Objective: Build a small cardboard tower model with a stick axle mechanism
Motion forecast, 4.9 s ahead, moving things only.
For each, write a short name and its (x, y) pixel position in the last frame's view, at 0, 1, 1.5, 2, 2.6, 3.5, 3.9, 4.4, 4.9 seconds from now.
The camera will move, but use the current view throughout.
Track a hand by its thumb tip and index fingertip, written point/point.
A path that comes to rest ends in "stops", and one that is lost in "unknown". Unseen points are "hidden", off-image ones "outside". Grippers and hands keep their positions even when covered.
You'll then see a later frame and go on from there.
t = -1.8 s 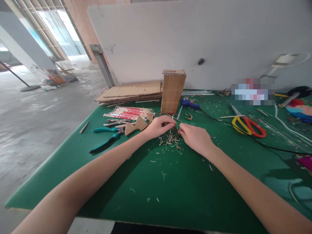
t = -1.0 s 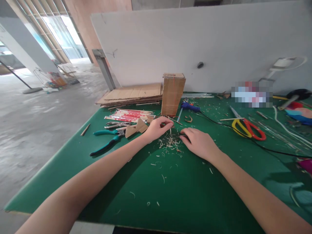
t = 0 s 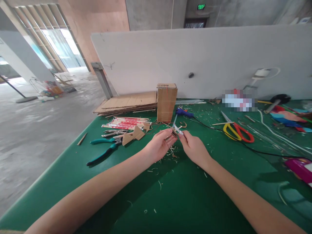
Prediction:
small utility knife: (178, 131) (170, 138) (178, 130) (171, 136) (174, 133) stops
cardboard piece with wooden stick axle: (174, 132) (164, 136) stops
left hand: (171, 129)/(174, 130) (171, 136)/(168, 141) (169, 136)/(167, 141) (169, 136)/(166, 142) (167, 135)/(165, 141) (169, 137)/(167, 141) stops
right hand: (180, 135)/(180, 139) (174, 139)/(178, 146) (179, 132)/(182, 142) (173, 138)/(178, 144) (175, 137)/(178, 144) (175, 135)/(178, 143) (177, 133)/(179, 141) (177, 134)/(180, 141) (177, 136)/(181, 142)

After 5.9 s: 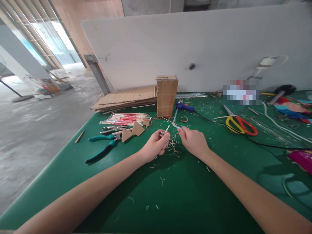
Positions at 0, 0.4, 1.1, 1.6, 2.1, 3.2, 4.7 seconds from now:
small utility knife: (177, 127) (177, 125) (177, 125) (172, 130) (172, 133) (172, 131) (171, 133)
right hand: (178, 129)/(182, 136) (180, 128)/(183, 134) (181, 127)/(184, 133) (175, 132)/(180, 137) (174, 136)/(179, 142) (175, 131)/(180, 139) (175, 133)/(179, 139)

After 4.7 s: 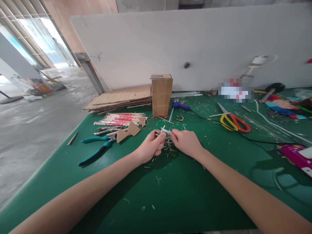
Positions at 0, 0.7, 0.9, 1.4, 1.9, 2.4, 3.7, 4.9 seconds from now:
small utility knife: (166, 132) (166, 133) (166, 133) (166, 133) (172, 122) (167, 132) (166, 133) (168, 130)

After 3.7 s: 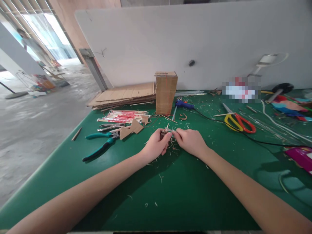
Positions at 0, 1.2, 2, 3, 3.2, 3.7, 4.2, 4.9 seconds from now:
small utility knife: (170, 131) (172, 128) (168, 131) (169, 129) (169, 128) (174, 123) (168, 129) (170, 132)
right hand: (174, 132)/(178, 138) (173, 130)/(178, 137) (172, 131)/(177, 138) (171, 130)/(176, 138) (171, 130)/(176, 137) (178, 126)/(181, 134) (171, 131)/(178, 138) (173, 133)/(178, 138)

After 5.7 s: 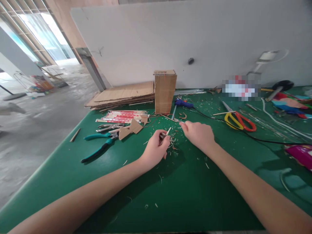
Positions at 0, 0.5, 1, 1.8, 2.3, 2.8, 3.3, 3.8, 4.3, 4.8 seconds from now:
small utility knife: (179, 122) (170, 131) (179, 121) (171, 132) (170, 133) (173, 126) (170, 134) (174, 126) (179, 121) (168, 131)
left hand: (169, 134)/(168, 135) (166, 131)/(165, 131) (167, 131)/(169, 135) (172, 138)/(169, 133) (170, 136)/(167, 131) (171, 138)/(164, 133) (170, 136)/(165, 133) (171, 135)/(165, 133) (171, 136)/(168, 136) (170, 135)/(161, 132)
right hand: (180, 125)/(187, 132) (172, 132)/(178, 137) (180, 124)/(185, 133) (173, 134)/(178, 138) (174, 134)/(180, 139) (177, 129)/(183, 136) (172, 135)/(178, 141) (177, 128)/(182, 136) (181, 124)/(186, 133) (171, 132)/(178, 138)

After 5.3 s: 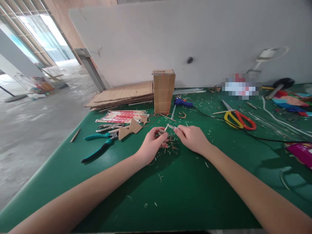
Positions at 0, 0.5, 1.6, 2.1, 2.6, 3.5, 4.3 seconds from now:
small utility knife: (172, 127) (179, 118) (175, 126) (171, 130) (170, 132) stops
left hand: (168, 133)/(166, 130) (166, 131)/(168, 134) (164, 129)/(169, 130) (162, 125)/(167, 133) (170, 134)/(167, 134) (169, 136)/(163, 132) (166, 133)/(164, 131)
right hand: (175, 129)/(179, 136) (181, 123)/(186, 131) (176, 128)/(184, 136) (174, 132)/(181, 139) stops

